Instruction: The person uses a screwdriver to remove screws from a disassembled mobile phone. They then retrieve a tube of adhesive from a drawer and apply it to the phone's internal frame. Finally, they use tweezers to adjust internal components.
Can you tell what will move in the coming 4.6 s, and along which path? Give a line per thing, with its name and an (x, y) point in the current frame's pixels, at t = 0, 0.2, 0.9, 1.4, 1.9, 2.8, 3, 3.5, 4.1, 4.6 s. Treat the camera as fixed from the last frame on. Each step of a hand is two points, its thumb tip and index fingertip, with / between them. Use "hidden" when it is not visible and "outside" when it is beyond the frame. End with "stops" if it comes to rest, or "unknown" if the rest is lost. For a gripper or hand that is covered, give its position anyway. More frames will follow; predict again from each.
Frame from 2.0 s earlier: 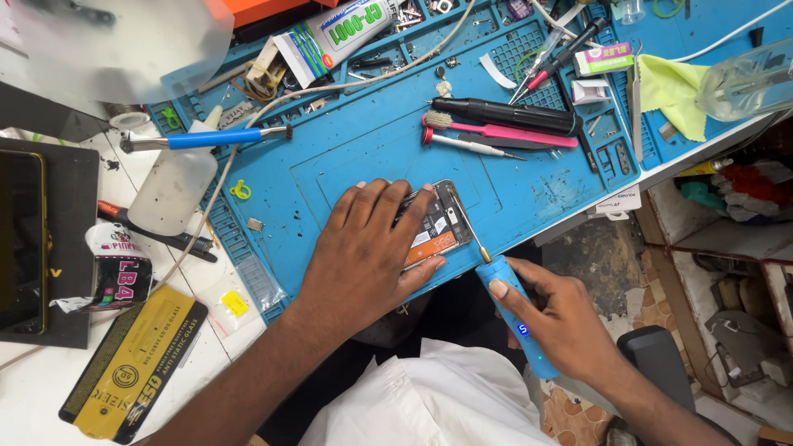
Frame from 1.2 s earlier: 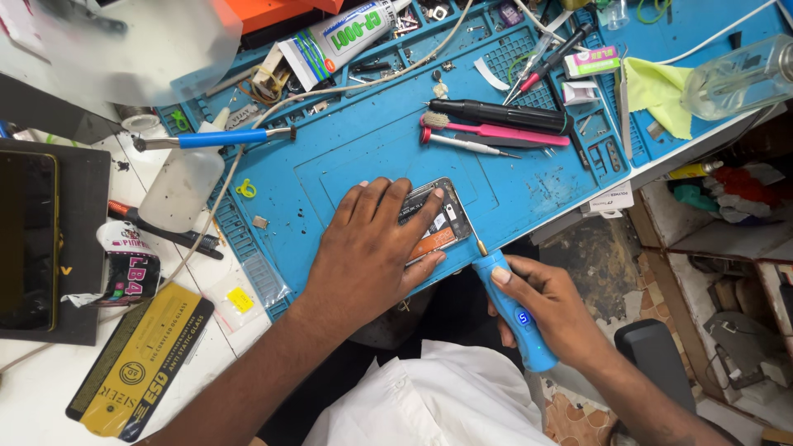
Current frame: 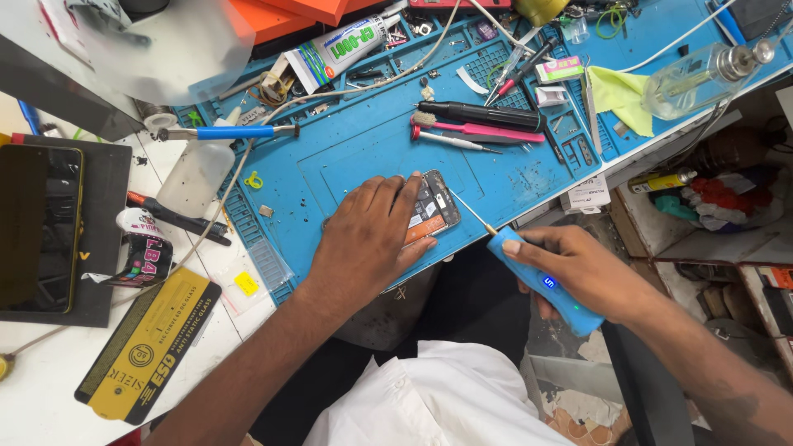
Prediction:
disassembled smartphone: (395, 219) (394, 220) (364, 242) (344, 241) (344, 245) (344, 251) stops
blue electric screwdriver tool: (541, 280) (563, 299) (566, 217) (546, 207) (529, 185) (495, 178) (499, 176) (491, 185) (491, 200) (502, 223)
left hand: (430, 247)/(413, 178) (430, 248)/(415, 175) (371, 287)/(428, 221) (376, 288)/(395, 213) (393, 318)/(376, 229) (398, 309)/(389, 242) (397, 311)/(389, 244) (391, 302)/(391, 247) (393, 315)/(388, 243) (395, 329)/(387, 246)
right hand: (505, 244)/(514, 275) (521, 263)/(533, 294) (555, 252)/(529, 199) (551, 240)/(498, 209) (545, 215)/(488, 201) (511, 194)/(458, 210) (513, 192)/(460, 210) (504, 211)/(456, 211) (502, 217)/(449, 225) (519, 240)/(461, 239)

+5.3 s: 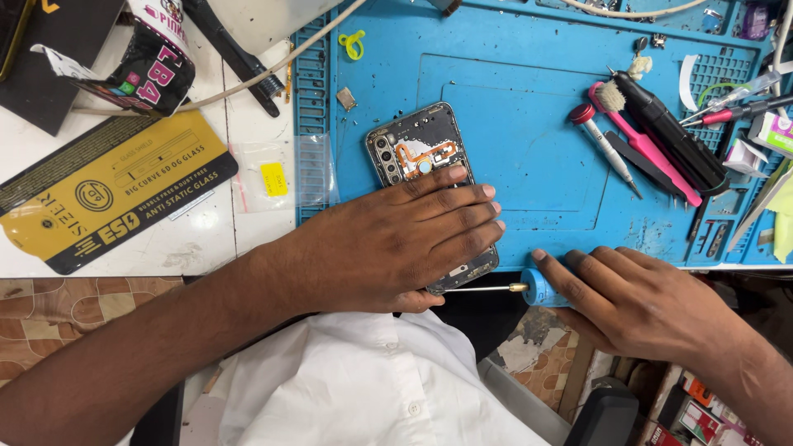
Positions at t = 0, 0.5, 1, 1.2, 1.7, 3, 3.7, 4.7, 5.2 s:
disassembled smartphone: (432, 199) (434, 201) (434, 201) (434, 199) (435, 200) (439, 200) (436, 208) (439, 216) (445, 213)
blue electric screwdriver tool: (586, 286) (588, 278) (587, 281) (591, 279) (591, 279) (579, 304) (556, 343) (562, 351) (555, 329)
left hand: (435, 314)/(497, 227) (437, 315)/(500, 226) (435, 317)/(500, 228) (437, 314)/(500, 227) (437, 315)/(501, 226) (441, 322)/(503, 223) (463, 319)/(503, 216) (465, 312)/(520, 214) (468, 303)/(512, 199)
right hand: (560, 314)/(532, 251) (565, 308)/(533, 250) (566, 309)/(538, 251) (566, 307)/(542, 248) (564, 310)/(536, 249) (545, 322)/(537, 258) (521, 352)/(530, 280) (526, 360)/(540, 288) (525, 340)/(532, 272)

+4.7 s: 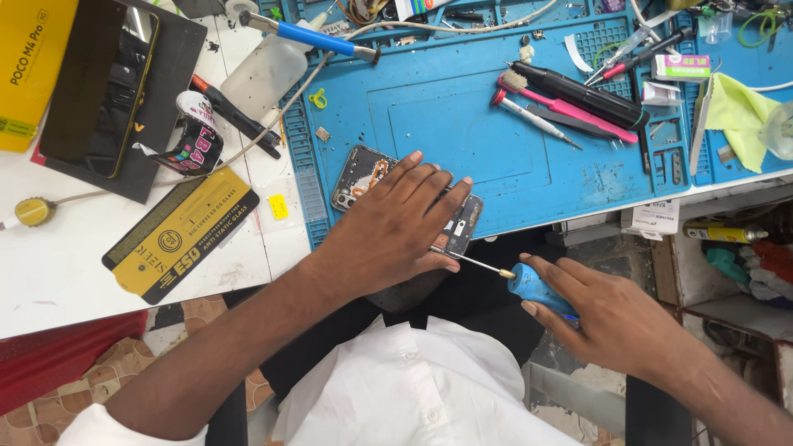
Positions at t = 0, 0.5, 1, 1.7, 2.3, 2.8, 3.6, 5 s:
disassembled smartphone: (406, 202) (410, 198) (418, 192) (418, 194) (418, 193) (421, 189) (423, 194) (416, 198)
blue electric screwdriver tool: (558, 296) (549, 281) (540, 278) (528, 274) (567, 271) (587, 261) (607, 255) (589, 246)
left hand: (455, 277)/(465, 181) (452, 267)/(454, 172) (437, 249)/(433, 165) (439, 253)/(431, 167) (442, 248)/(436, 163) (435, 243)/(424, 161) (395, 242)/(389, 169) (397, 251)/(388, 171)
right hand: (526, 312)/(524, 249) (523, 297)/(518, 240) (515, 293)/(508, 245) (501, 284)/(497, 252) (548, 288)/(537, 241) (578, 286)/(551, 232) (601, 283)/(571, 223) (583, 278)/(548, 221)

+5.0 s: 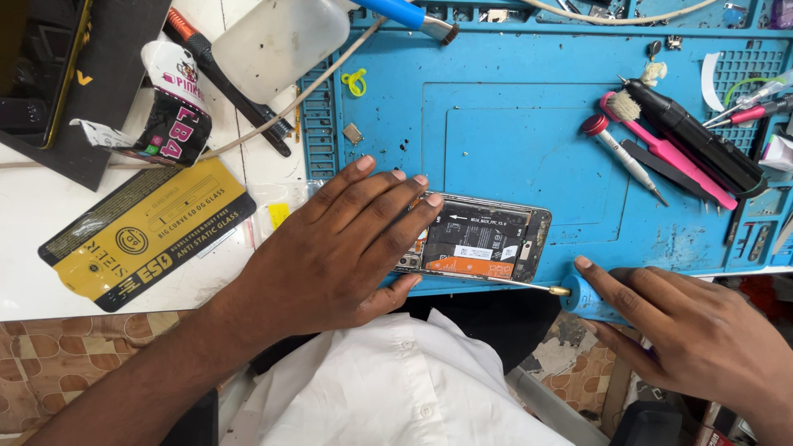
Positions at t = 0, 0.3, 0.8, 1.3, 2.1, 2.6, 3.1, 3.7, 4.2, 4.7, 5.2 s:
blue electric screwdriver tool: (623, 304) (612, 305) (594, 306) (584, 311) (601, 318) (610, 323) (597, 319) (594, 317) (589, 317) (583, 317) (577, 317)
left hand: (415, 288)/(428, 200) (416, 289)/(429, 203) (417, 286)/(431, 203) (415, 289)/(430, 202) (415, 283)/(430, 200) (413, 282)/(430, 199) (393, 280)/(426, 200) (391, 282)/(421, 196) (396, 273)/(421, 195) stops
right hand: (606, 334)/(584, 262) (596, 337)/(574, 265) (580, 339)/(555, 261) (568, 347)/(546, 266) (594, 355)/(568, 273) (601, 354)/(575, 273) (590, 352)/(565, 272) (588, 352)/(563, 269) (582, 350)/(560, 269) (581, 348)/(554, 269) (574, 348)/(546, 268)

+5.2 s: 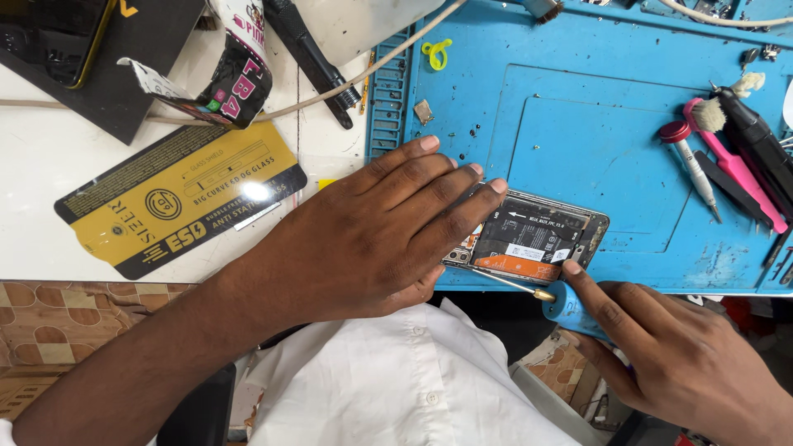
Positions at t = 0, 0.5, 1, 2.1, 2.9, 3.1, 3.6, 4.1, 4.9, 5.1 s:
blue electric screwdriver tool: (601, 321) (586, 317) (596, 326) (599, 318) (596, 318) (597, 320) (600, 321) (644, 328) (698, 218) (681, 195)
left hand: (443, 259)/(493, 187) (439, 263)/(492, 188) (438, 264)/(491, 186) (421, 259)/(476, 168) (421, 263)/(478, 167) (423, 264)/(481, 170) (423, 262)/(480, 170) (439, 282)/(453, 272) (424, 288)/(445, 270) (441, 287)/(450, 269)
right hand: (591, 351)/(576, 269) (574, 353)/(559, 269) (584, 358)/(574, 272) (587, 351)/(572, 266) (586, 349)/(573, 269) (587, 346)/(573, 268) (589, 345)/(575, 268) (609, 336)/(628, 262) (673, 248)/(745, 191) (658, 218)/(736, 156)

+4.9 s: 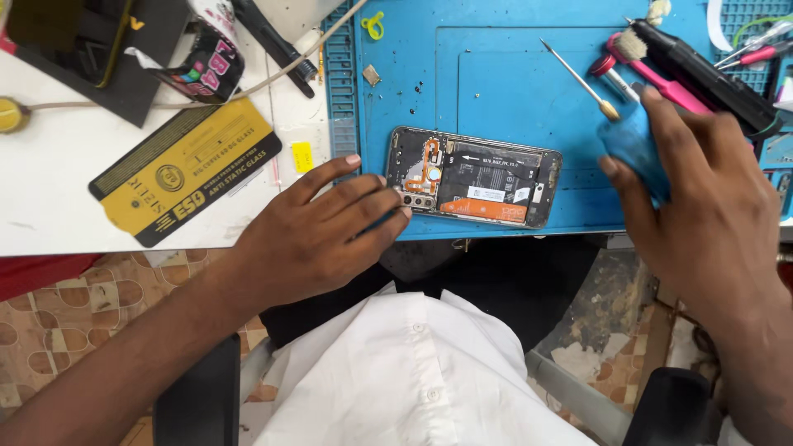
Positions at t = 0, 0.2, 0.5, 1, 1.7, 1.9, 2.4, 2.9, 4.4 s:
disassembled smartphone: (473, 177) (473, 177) (473, 177) (473, 177) (473, 177) (473, 177) (481, 175) (477, 180) (480, 158)
blue electric screwdriver tool: (646, 155) (620, 133) (624, 148) stops
left hand: (386, 235)/(400, 214) (400, 231)/(401, 208) (393, 229)/(397, 211) (372, 239)/(380, 213) (364, 235)/(366, 215) (364, 232)/(365, 213) (382, 226)/(386, 161) (397, 222)/(396, 124) (420, 175)/(435, 144)
right hand: (616, 176)/(658, 106) (591, 147)/(631, 70) (497, 215)/(506, 188) (418, 225)/(414, 213) (416, 223)/(411, 213) (414, 223)/(408, 210) (461, 221)/(469, 202) (430, 223)/(451, 133) (479, 182)/(462, 167)

